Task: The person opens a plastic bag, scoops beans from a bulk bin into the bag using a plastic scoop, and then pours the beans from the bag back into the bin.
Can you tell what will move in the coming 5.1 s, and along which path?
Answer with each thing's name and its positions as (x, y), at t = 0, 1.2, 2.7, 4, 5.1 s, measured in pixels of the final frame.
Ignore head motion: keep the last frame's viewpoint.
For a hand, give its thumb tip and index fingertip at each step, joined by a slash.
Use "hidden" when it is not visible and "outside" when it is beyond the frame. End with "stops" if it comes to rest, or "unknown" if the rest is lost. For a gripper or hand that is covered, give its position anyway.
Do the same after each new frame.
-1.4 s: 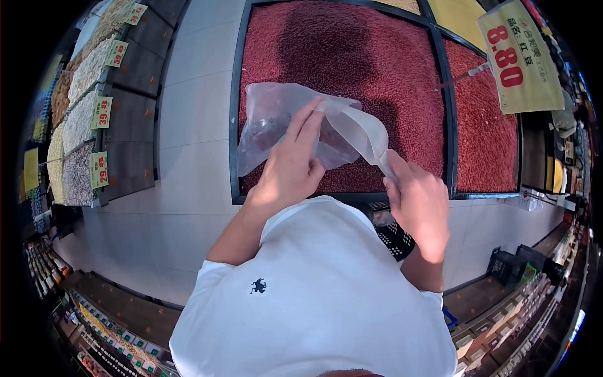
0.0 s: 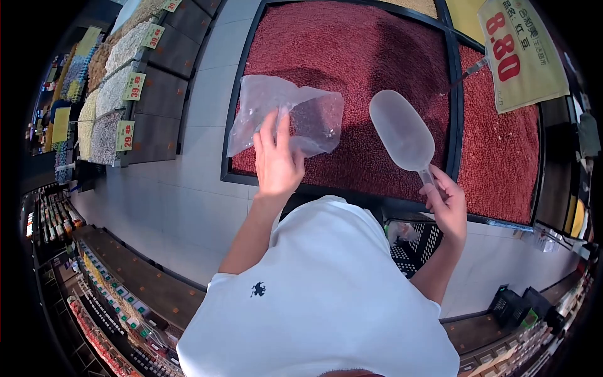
clear plastic bag: (287, 115) (303, 119) (300, 117) (306, 116) (291, 115)
translucent plastic scoop: (405, 135) (431, 128) (437, 135) (421, 130) (359, 141)
left hand: (287, 152)/(287, 112) (306, 159)/(296, 123) (305, 163)/(310, 128) (300, 141)/(308, 102) (297, 139)/(300, 96)
right hand: (426, 186)/(428, 166) (442, 164)/(446, 154) (444, 169)/(447, 158) (430, 159)/(428, 151) (403, 177)/(392, 152)

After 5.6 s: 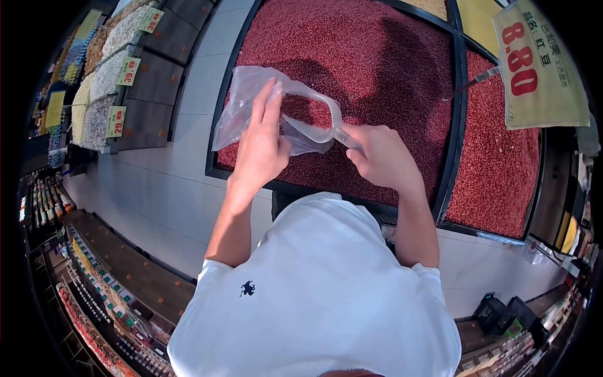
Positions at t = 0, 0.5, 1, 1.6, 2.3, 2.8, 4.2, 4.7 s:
clear plastic bag: (269, 108) (276, 108) (289, 115) (292, 117) (292, 115) (286, 113) (259, 112) (285, 113)
translucent plastic scoop: (314, 118) (309, 105) (396, 137) (433, 158) (418, 135) (417, 140) (300, 107) (389, 137)
left hand: (276, 137)/(282, 88) (273, 135)/(278, 85) (279, 138)/(287, 88) (283, 142)/(288, 91) (282, 137)/(290, 87) (279, 137)/(285, 86) (262, 142)/(259, 91) (275, 141)/(277, 89)
right hand: (354, 152)/(338, 126) (347, 146)/(335, 124) (426, 190)/(426, 167) (446, 193)/(447, 182) (429, 165)/(429, 154) (436, 183)/(434, 169) (332, 142)/(326, 122) (424, 184)/(422, 164)

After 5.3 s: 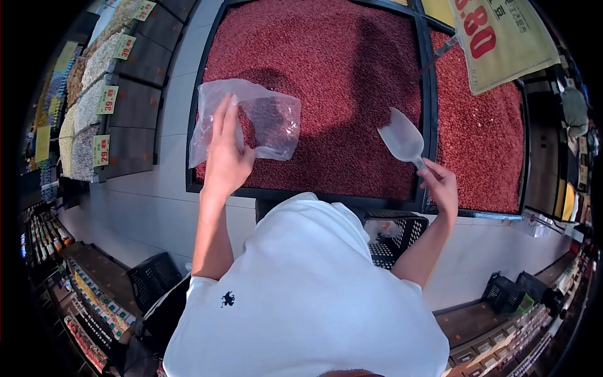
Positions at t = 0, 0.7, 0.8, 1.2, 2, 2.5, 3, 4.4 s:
clear plastic bag: (247, 120) (243, 119) (241, 119) (234, 121) (217, 125) (221, 123) (238, 122) (242, 120)
translucent plastic scoop: (402, 139) (387, 126) (388, 128) (379, 124) (265, 132) (255, 120) (310, 122) (384, 106)
left hand: (243, 147)/(236, 95) (241, 146)/(235, 97) (241, 148)/(234, 99) (238, 149)/(232, 100) (233, 154)/(221, 102) (229, 153)/(218, 105) (236, 151)/(225, 100) (235, 147)/(230, 97)
right hand: (423, 170)/(422, 159) (409, 155)/(407, 145) (411, 160)/(408, 149) (411, 164)/(405, 149) (308, 149)/(300, 139) (286, 145)/(277, 129) (358, 157)/(351, 143) (396, 140)/(397, 131)

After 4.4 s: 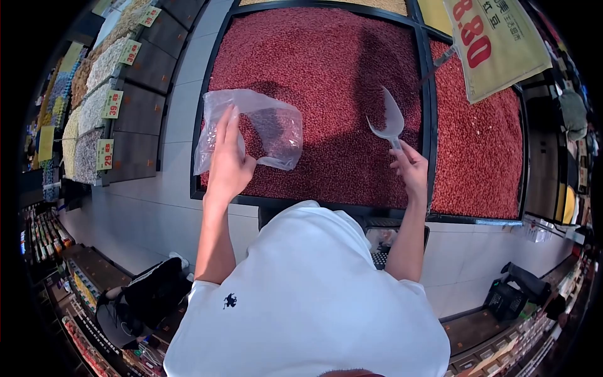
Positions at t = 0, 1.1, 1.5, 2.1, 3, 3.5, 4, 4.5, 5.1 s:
clear plastic bag: (250, 129) (230, 133) (224, 132) (227, 131) (252, 130) (250, 129) (249, 128) (245, 130) (229, 133)
translucent plastic scoop: (385, 117) (314, 145) (254, 132) (267, 131) (416, 139) (398, 131) (389, 125) (387, 125) (320, 146)
left hand: (242, 155)/(238, 106) (238, 157)/(229, 111) (228, 158)/(217, 113) (230, 159)/(218, 113) (250, 157)/(240, 109) (249, 157)/(240, 107) (244, 156)/(236, 106) (238, 155)/(230, 108) (236, 160)/(225, 114)
right hand: (397, 150)/(398, 141) (371, 170)/(360, 153) (287, 146)/(277, 132) (314, 153)/(300, 133) (419, 173)/(423, 165) (409, 163)/(412, 154) (403, 155)/(403, 146) (410, 164)/(406, 154) (374, 171)/(364, 156)

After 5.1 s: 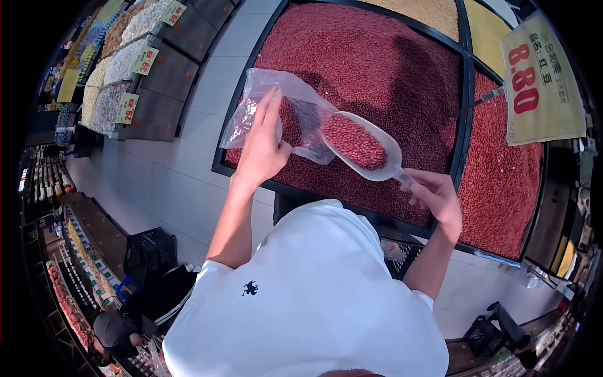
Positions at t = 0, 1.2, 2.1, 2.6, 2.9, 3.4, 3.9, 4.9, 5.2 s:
clear plastic bag: (281, 113) (291, 114) (300, 116) (300, 115) (300, 115) (301, 116) (300, 117) (292, 115) (285, 115)
translucent plastic scoop: (366, 149) (387, 136) (424, 161) (414, 140) (409, 129) (406, 117) (405, 112) (409, 134) (390, 140)
right hand: (412, 186)/(405, 169) (422, 186)/(419, 168) (442, 197)/(440, 187) (430, 174)/(427, 165) (425, 159)/(422, 151) (418, 144)/(416, 136) (414, 142)/(413, 133) (427, 178)/(425, 163) (422, 185)/(418, 167)

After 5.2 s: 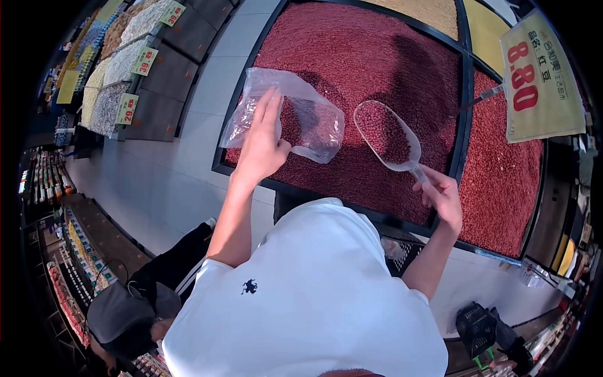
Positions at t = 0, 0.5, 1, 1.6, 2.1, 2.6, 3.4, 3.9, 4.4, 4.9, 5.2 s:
clear plastic bag: (285, 113) (278, 112) (276, 112) (290, 112) (307, 117) (309, 116) (306, 114) (305, 113) (299, 114) (277, 114) (279, 114)
translucent plastic scoop: (390, 139) (330, 134) (309, 117) (323, 119) (422, 150) (447, 166) (432, 128) (420, 117) (413, 124) (348, 145) (313, 123)
left hand: (281, 140)/(280, 93) (281, 144)/(282, 93) (278, 142)/(278, 92) (284, 139)/(285, 90) (290, 141)/(298, 95) (291, 140)/(303, 93) (291, 140)/(297, 93) (294, 143)/(296, 95) (289, 143)/(292, 94) (281, 143)/(283, 94) (279, 143)/(280, 94)
right hand: (422, 183)/(418, 165) (372, 164)/(362, 148) (336, 138)/(332, 125) (356, 155)/(351, 134) (429, 196)/(431, 183) (434, 195)/(441, 191) (421, 158)/(429, 152) (412, 155)/(418, 145) (428, 170)/(424, 158) (396, 181)/(387, 166) (343, 151)/(338, 135)

